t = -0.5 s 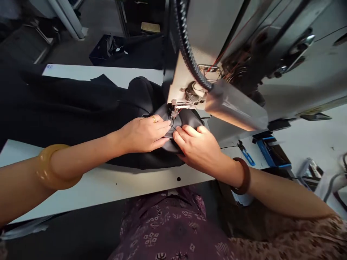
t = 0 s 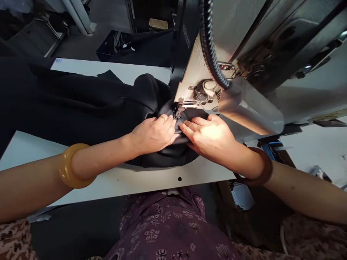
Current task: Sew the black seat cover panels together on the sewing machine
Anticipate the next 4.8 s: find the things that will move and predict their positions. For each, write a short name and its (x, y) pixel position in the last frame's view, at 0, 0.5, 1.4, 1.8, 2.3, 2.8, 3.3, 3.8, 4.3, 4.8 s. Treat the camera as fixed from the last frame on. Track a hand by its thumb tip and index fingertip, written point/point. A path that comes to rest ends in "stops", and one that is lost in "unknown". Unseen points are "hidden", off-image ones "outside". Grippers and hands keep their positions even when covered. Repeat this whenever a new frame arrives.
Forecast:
black leather seat cover: (125, 112) (130, 110) (130, 168) (134, 171) (135, 171) (136, 173) (132, 168) (135, 173) (134, 179) (132, 177)
right hand: (191, 135)/(184, 128) (191, 132)/(189, 136) (192, 132)/(182, 130) (189, 131)/(182, 129) (188, 127)/(181, 126) (190, 125)/(183, 124) (184, 134)/(182, 128) (187, 128)/(180, 123) (183, 133)/(181, 122) (188, 135)/(182, 129)

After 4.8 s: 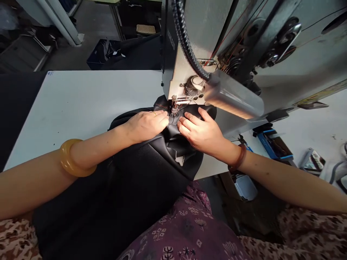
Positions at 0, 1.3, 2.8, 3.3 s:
left hand: (161, 119)/(166, 120) (166, 124)/(166, 119) (166, 124)/(169, 122) (168, 125)/(169, 119)
right hand: (185, 131)/(179, 126) (174, 131)/(176, 129) (179, 130)/(176, 127) (182, 125)/(179, 125)

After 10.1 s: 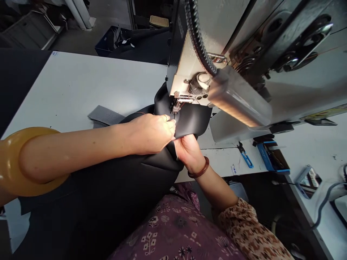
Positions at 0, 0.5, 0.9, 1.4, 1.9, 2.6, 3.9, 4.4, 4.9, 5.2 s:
black leather seat cover: (130, 173) (126, 169) (120, 183) (118, 169) (118, 161) (120, 157) (119, 160) (117, 162) stops
right hand: (176, 118)/(170, 116) (173, 123)/(172, 112) (185, 141)/(181, 136) (188, 120)/(180, 122) (188, 114)/(179, 115) (188, 113)/(179, 116) (189, 113)/(180, 116) stops

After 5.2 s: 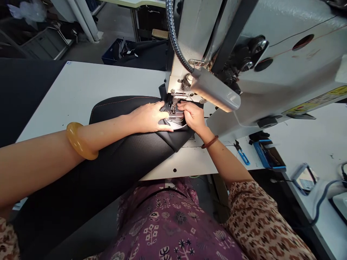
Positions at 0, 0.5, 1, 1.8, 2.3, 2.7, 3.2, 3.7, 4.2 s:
black leather seat cover: (122, 153) (115, 115) (167, 123) (164, 119) (166, 120) (167, 121) (164, 117) (165, 112) (167, 118)
left hand: (171, 128)/(166, 118) (110, 136)/(138, 132) (153, 101)/(162, 95) (161, 110)/(164, 99) (166, 101)/(160, 107) (162, 113)/(160, 119) (156, 132)/(170, 123) (155, 124)/(170, 119) (158, 123)/(171, 116)
right hand: (185, 109)/(178, 112) (186, 116)/(176, 116) unknown

